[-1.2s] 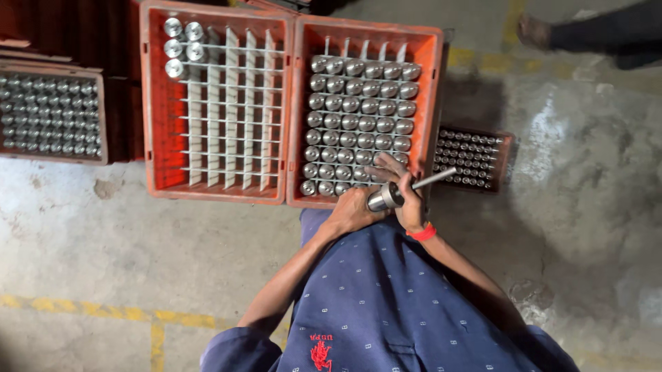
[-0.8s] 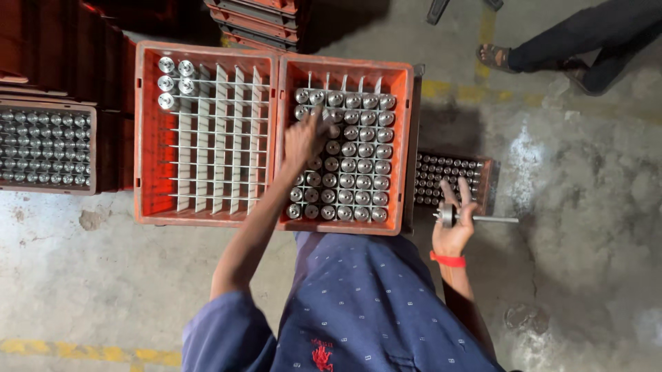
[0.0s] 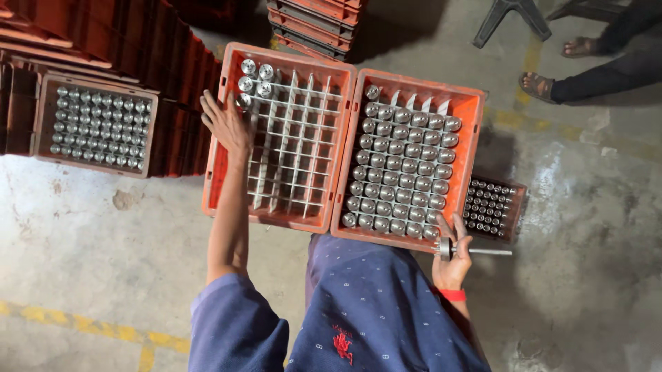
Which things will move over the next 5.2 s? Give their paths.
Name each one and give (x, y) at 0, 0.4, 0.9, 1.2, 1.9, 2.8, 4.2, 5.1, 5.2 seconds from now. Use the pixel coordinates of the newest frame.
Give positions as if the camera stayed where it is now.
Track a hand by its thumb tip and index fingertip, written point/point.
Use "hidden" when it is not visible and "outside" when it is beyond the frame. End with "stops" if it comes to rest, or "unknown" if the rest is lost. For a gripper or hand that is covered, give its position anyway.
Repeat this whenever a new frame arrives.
metal pin tool with long shaft: (460, 250) (453, 254) (427, 213) (430, 228) (486, 234) (456, 248) (453, 226) (446, 232) (440, 236)
domed steel cylinder: (243, 101) (234, 115) (384, 227) (399, 237) (387, 100) stops
domed steel cylinder: (265, 90) (265, 90) (265, 90) (265, 90) (265, 90) (266, 93) (411, 234) (407, 100) (407, 100)
left hand: (252, 111)/(234, 86) (250, 120)/(231, 107) (389, 234)/(384, 219) (402, 247)/(400, 228) (383, 107)/(383, 78) (283, 91)/(264, 80) (418, 247)/(411, 223) (278, 114)/(271, 83) (251, 103)/(238, 70)
right hand: (473, 236)/(455, 215) (465, 239)/(446, 218) (435, 197)/(408, 179) (429, 212)/(402, 194) (502, 219)/(482, 197) (469, 234)/(458, 215) (467, 212)/(437, 192) (463, 218)/(443, 219) (446, 221)/(426, 223)

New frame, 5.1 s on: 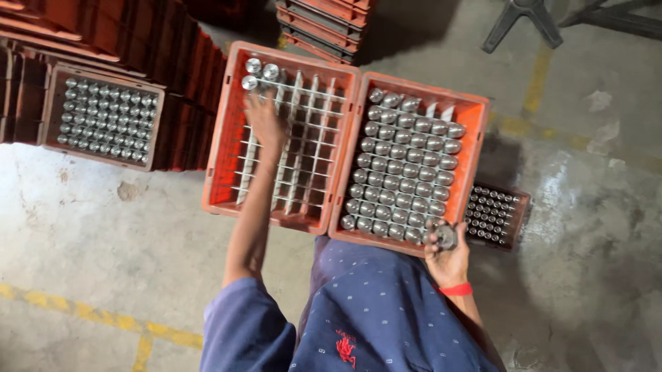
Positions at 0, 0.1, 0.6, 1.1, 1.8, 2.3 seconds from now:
metal pin tool with long shaft: (446, 238) (440, 241) (427, 245) (426, 224) (416, 233) (402, 222)
domed steel cylinder: (249, 83) (249, 83) (248, 78) (252, 92) (256, 93) (345, 222)
left hand: (283, 113)/(277, 82) (256, 101)/(244, 68) (251, 88)/(244, 74) (263, 110)/(248, 98) (271, 101)/(256, 94) (362, 223)/(349, 217)
right hand: (463, 224)/(443, 224) (446, 227)/(426, 228) (414, 247)/(415, 231) (418, 233)/(412, 216) (398, 240)/(404, 218) (385, 238)/(388, 209)

